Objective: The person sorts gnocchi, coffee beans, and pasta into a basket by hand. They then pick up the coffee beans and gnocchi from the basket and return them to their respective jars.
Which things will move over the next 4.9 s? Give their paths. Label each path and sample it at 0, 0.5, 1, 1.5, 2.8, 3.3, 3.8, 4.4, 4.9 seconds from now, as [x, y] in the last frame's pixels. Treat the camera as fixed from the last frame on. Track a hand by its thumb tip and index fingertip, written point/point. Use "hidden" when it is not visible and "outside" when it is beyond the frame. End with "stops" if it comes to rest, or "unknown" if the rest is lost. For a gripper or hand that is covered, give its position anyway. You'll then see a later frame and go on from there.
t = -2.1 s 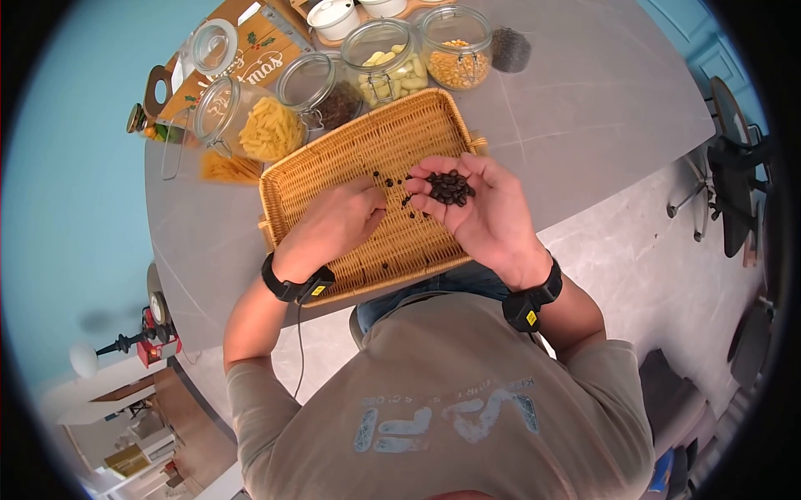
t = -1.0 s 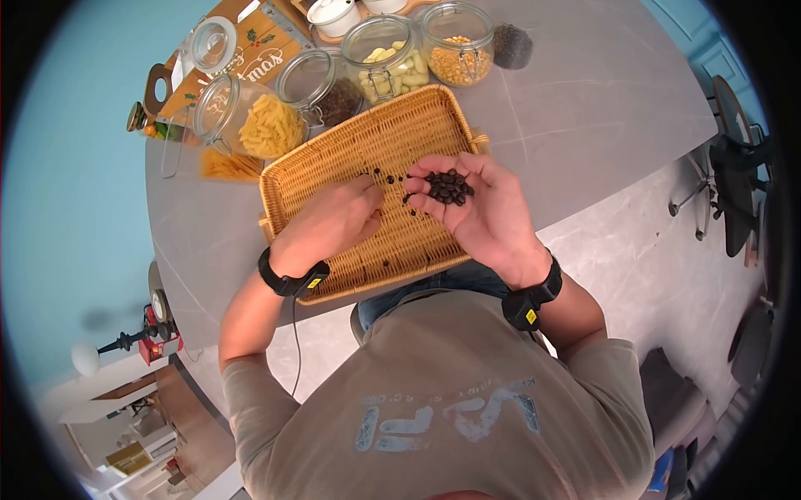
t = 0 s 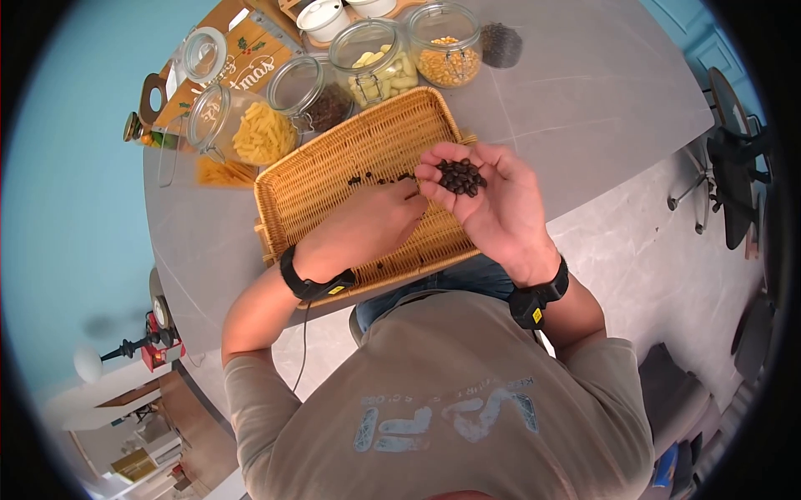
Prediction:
handful of dark coffee beans: [461, 177] [453, 184] [453, 185] [450, 187] [466, 184] [440, 197] [453, 191] [463, 183] [461, 184]
left hand: [414, 222]/[417, 211] [397, 216]/[400, 203] [380, 211]/[382, 200] [381, 197]/[386, 183] [399, 199]/[401, 189] [384, 185]/[384, 181] [353, 165]/[355, 157] [372, 188]/[365, 181] [357, 180]/[354, 174]
right hand: [483, 144]/[438, 149] [469, 150]/[430, 160] [469, 151]/[432, 162] [464, 154]/[426, 163] [485, 149]/[445, 157] [452, 163]/[418, 175] [468, 158]/[430, 166] [482, 148]/[441, 153] [478, 148]/[439, 157]

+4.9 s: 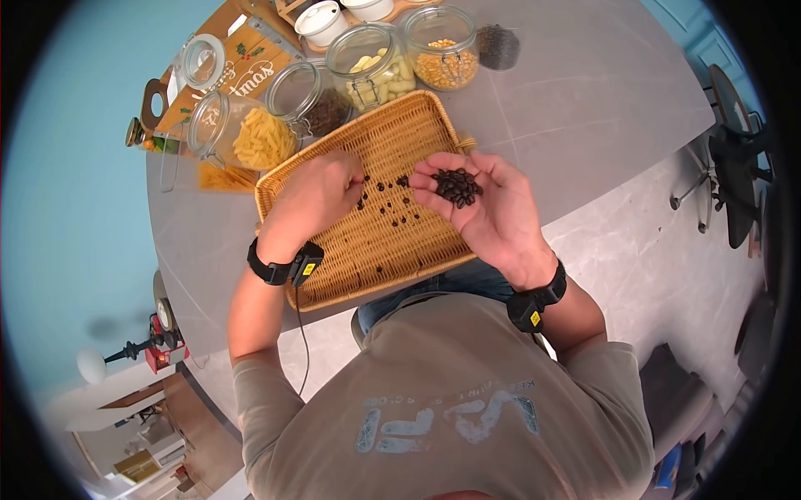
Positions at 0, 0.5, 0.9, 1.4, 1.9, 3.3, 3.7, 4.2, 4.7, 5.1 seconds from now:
handful of dark coffee beans: [457, 187] [447, 191] [429, 201] [464, 181] [465, 183] [457, 190] [468, 190] [466, 187] [443, 206] [475, 183]
left hand: [355, 185]/[352, 178] [356, 184]/[351, 178] [372, 191]/[371, 178] [385, 181]/[391, 168] [391, 184]/[395, 172] [390, 177]/[388, 162] [394, 186]/[400, 173] [400, 204]/[397, 196] [419, 191]/[416, 181] [415, 198]/[423, 187]
right hand: [474, 151]/[435, 161] [463, 156]/[425, 166] [439, 168]/[406, 181] [484, 148]/[441, 153] [485, 149]/[442, 156] [472, 157]/[434, 166] [489, 155]/[440, 160] [486, 152]/[446, 157] [456, 170]/[419, 181] [497, 148]/[453, 153]

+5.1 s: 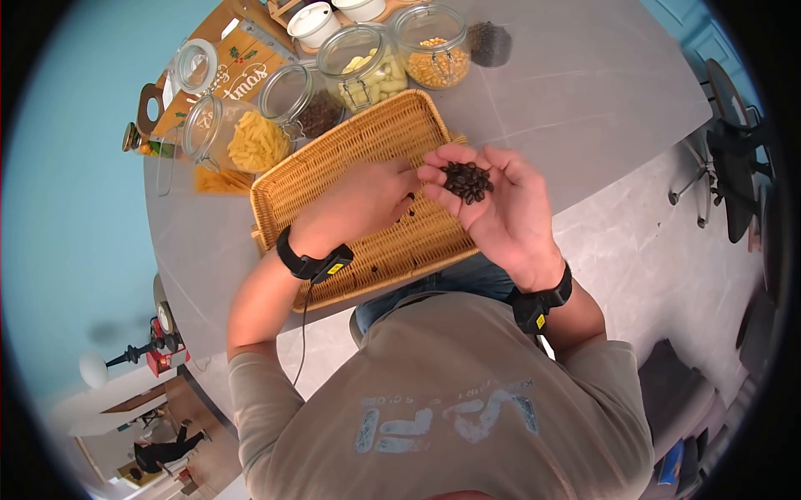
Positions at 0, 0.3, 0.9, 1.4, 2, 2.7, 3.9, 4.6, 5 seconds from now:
handful of dark coffee beans: [467, 181] [460, 187] [464, 188] [461, 187] [454, 200] [473, 187] [456, 192] [420, 215] [402, 212]
left hand: [408, 197]/[417, 186] [400, 193]/[404, 182] [391, 174]/[394, 162] [399, 181]/[401, 165] [388, 163]/[394, 150] [399, 174]/[402, 166] [385, 177]/[383, 171] [337, 189]/[339, 185] [264, 199]/[263, 197]
right hand: [489, 146]/[444, 152] [479, 152]/[437, 159] [480, 154]/[438, 162] [477, 152]/[437, 161] [467, 165]/[428, 173] [490, 151]/[449, 158] [474, 156]/[432, 165] [428, 180]/[395, 191] [407, 182]/[379, 194]

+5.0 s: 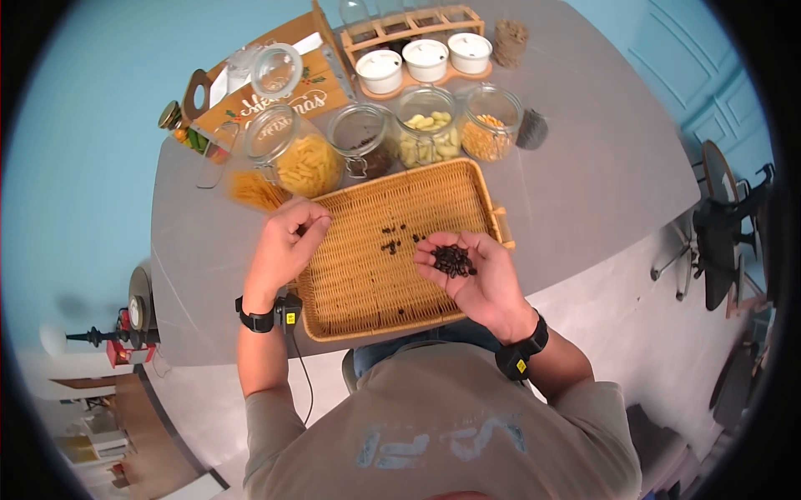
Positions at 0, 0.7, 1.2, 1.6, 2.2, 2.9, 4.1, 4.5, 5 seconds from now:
handful of dark coffee beans: [452, 260] [359, 105] [353, 113] hidden hidden hidden hidden hidden hidden
left hand: [324, 222]/[323, 220] [312, 231]/[311, 230] [306, 228]/[305, 226] [308, 227]/[307, 225] [319, 231]/[316, 231] [329, 238]/[325, 236] stops
right hand: [460, 235]/[436, 241] [360, 76]/[342, 91] [350, 83]/[340, 101] [338, 87]/[328, 104] [328, 125]/[331, 143] [403, 304]/[410, 304] [392, 229]/[394, 224] [381, 223]/[385, 221] [361, 182]/[365, 186]

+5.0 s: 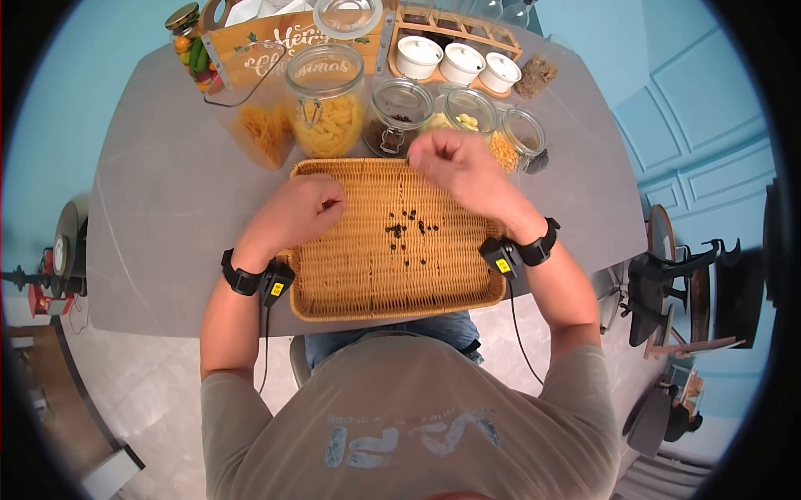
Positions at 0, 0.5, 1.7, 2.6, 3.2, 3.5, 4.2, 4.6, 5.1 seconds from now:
right hand: [416, 156]/[415, 161] [416, 160]/[410, 157] [422, 106]/[422, 97] [441, 254]/[415, 239] [446, 229]/[441, 215] [435, 230]/[431, 226] [522, 152]/[523, 148] [573, 131]/[571, 125] [426, 229]/[422, 218]

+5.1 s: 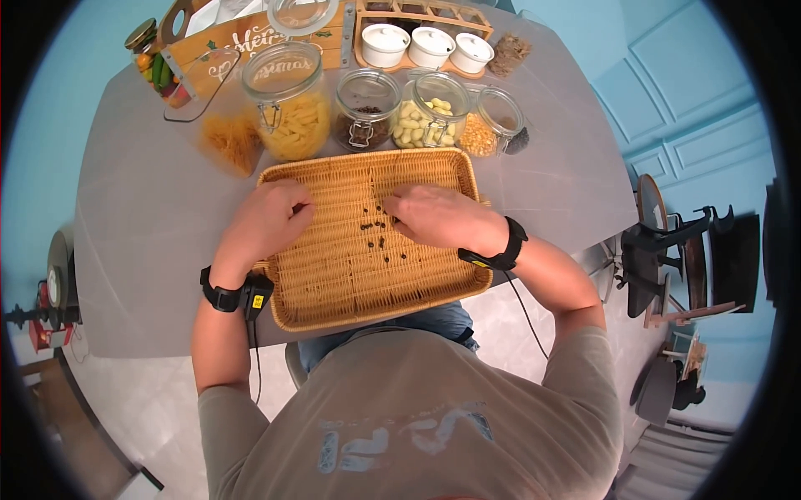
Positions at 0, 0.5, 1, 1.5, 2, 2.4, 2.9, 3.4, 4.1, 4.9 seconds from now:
right hand: [404, 222]/[400, 211] [419, 206]/[414, 202] [553, 102]/[556, 97] [398, 211]/[393, 202] [404, 217]/[398, 208] [553, 90]/[551, 86] [454, 152]/[445, 142] [388, 217]/[384, 207] [405, 187]/[399, 180] [438, 221]/[429, 210]

